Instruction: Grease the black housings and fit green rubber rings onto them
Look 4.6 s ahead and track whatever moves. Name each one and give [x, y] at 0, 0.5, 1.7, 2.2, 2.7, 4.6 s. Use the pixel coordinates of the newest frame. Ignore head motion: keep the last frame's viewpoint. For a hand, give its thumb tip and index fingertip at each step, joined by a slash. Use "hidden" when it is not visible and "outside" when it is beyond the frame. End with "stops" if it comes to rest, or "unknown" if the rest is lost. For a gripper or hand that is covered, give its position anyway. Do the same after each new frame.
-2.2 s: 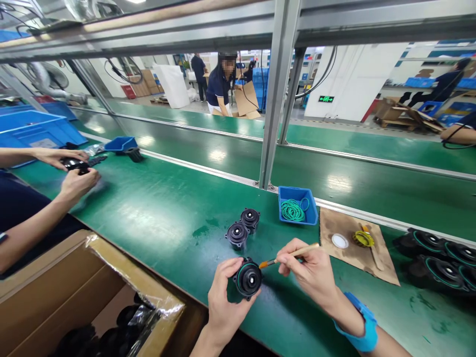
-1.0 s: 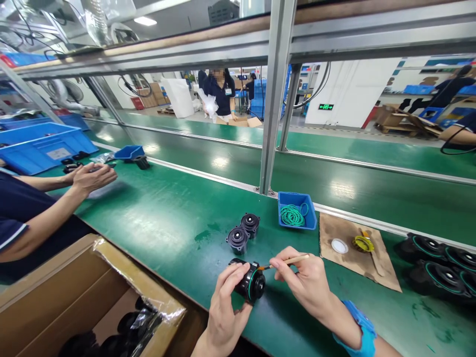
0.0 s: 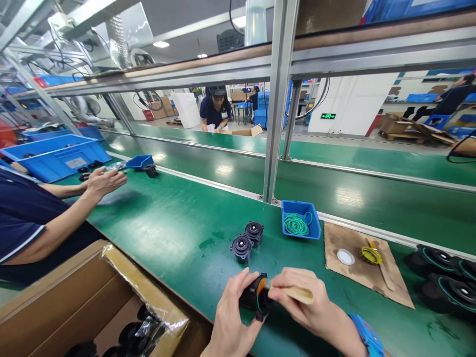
wooden-handled brush: [284, 292] [278, 315] [274, 292] outside [339, 222] hidden
black housing: [255, 295] [252, 289] [266, 327] outside hidden hidden
left hand: [259, 301]/[247, 272] [255, 302]/[239, 264] [291, 348]/[263, 270] unknown
right hand: [272, 293]/[271, 296] [273, 324]/[269, 327] [267, 352]/[279, 324] outside [327, 231]/[334, 238] unknown

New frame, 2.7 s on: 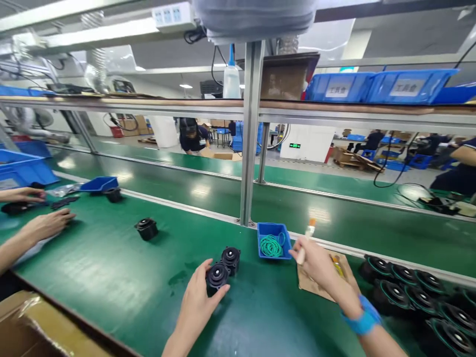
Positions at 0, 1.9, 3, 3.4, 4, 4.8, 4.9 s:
wooden-handled brush: [306, 241] hidden hidden hidden hidden [289, 287] [301, 281]
black housing: [216, 278] hidden hidden hidden hidden [245, 306] [246, 304]

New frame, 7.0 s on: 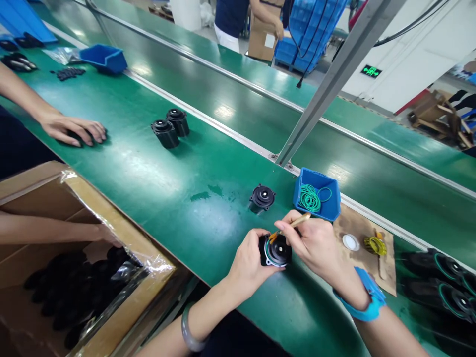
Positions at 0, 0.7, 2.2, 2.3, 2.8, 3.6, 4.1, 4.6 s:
wooden-handled brush: [289, 227] [381, 268] [415, 252] [415, 252] [423, 263] [360, 253] [328, 253] [340, 260]
black housing: [275, 250] [276, 251] [274, 249] [273, 249] [273, 249] [280, 260] [284, 267] [281, 263]
left hand: [279, 266]/[267, 236] [279, 267]/[268, 238] [283, 260]/[268, 234] [283, 261]/[267, 234] [284, 261]/[268, 233] [281, 272]/[278, 242] [283, 273]/[283, 248] [278, 267]/[280, 244]
right hand: [279, 223]/[290, 244] [369, 256]/[346, 265] [416, 245]/[397, 247] [414, 246]/[397, 248] [419, 260]/[403, 259] [375, 245]/[355, 254] [329, 246]/[315, 260] [338, 252]/[327, 272]

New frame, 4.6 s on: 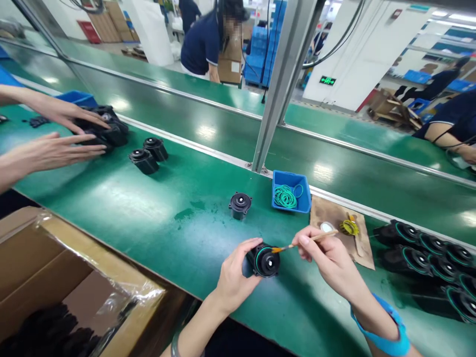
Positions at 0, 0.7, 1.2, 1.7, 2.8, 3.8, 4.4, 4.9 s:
wooden-handled brush: [303, 242] [295, 251] hidden hidden [353, 299] [403, 198] [324, 186] [289, 181]
black housing: [264, 260] [254, 253] [249, 248] [244, 243] [238, 258] [359, 219] [378, 226] [393, 231]
black housing: [239, 205] [239, 205] [239, 205] [239, 205] [239, 205] [239, 205] [239, 205] [246, 248]
left hand: [263, 265]/[260, 242] [258, 266]/[248, 239] unknown
right hand: [299, 235]/[297, 256] [293, 249]/[285, 254] unknown

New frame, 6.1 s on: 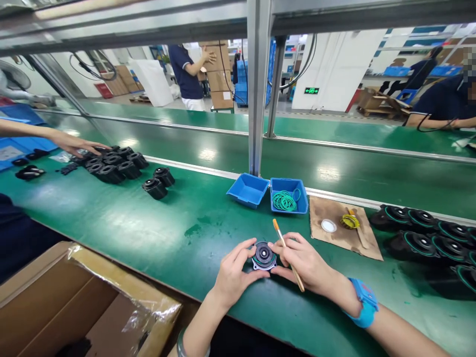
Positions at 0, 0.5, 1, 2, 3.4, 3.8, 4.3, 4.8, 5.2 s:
wooden-handled brush: [288, 254] [291, 275] [303, 222] [287, 234] [292, 253] [292, 244] [290, 237] [287, 262] [292, 287]
black housing: [263, 257] [263, 256] [256, 250] [256, 249] [262, 256] [263, 257] [262, 257] [264, 260] [263, 261]
green rubber ring: [263, 255] [263, 254] [257, 247] [257, 247] [266, 262] [267, 261] [267, 261] [268, 260] [267, 257]
left hand: [268, 273]/[258, 253] [260, 270]/[269, 272] [264, 258]/[246, 236] [263, 259]/[248, 239] [256, 264]/[259, 256] [257, 263]/[258, 256] [258, 262]/[259, 256] [262, 264]/[262, 251] [263, 267]/[259, 250]
right hand: [274, 268]/[274, 260] [286, 278]/[275, 282] [308, 213]/[288, 225] [281, 224]/[279, 242] [283, 253]/[278, 266] [284, 240]/[284, 259] [282, 232]/[288, 255] [280, 263]/[276, 270] [291, 293]/[283, 299]

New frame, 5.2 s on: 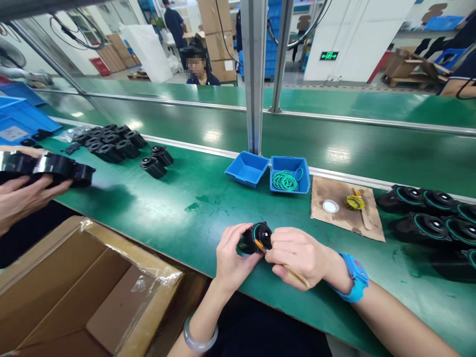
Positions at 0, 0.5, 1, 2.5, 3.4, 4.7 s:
wooden-handled brush: [281, 264] [310, 223] [286, 217] [248, 197] [291, 166] [275, 208]
black housing: [255, 238] [257, 238] [268, 239] hidden hidden hidden
black housing: [162, 156] [162, 156] [162, 156] [163, 173] [245, 224] [241, 222]
black housing: [153, 167] [153, 167] [153, 167] hidden [211, 220] [212, 212]
green rubber ring: [261, 235] [259, 235] [274, 234] hidden hidden hidden
left hand: [257, 244]/[253, 228] [262, 251]/[250, 226] [270, 244]/[264, 230] [195, 186]/[203, 174] [255, 234]/[254, 209] [259, 235]/[253, 211]
right hand: [278, 270]/[272, 274] [307, 217]/[289, 226] [262, 258]/[278, 229] [245, 211]/[246, 218] [294, 176]/[288, 178] [257, 234]/[263, 218]

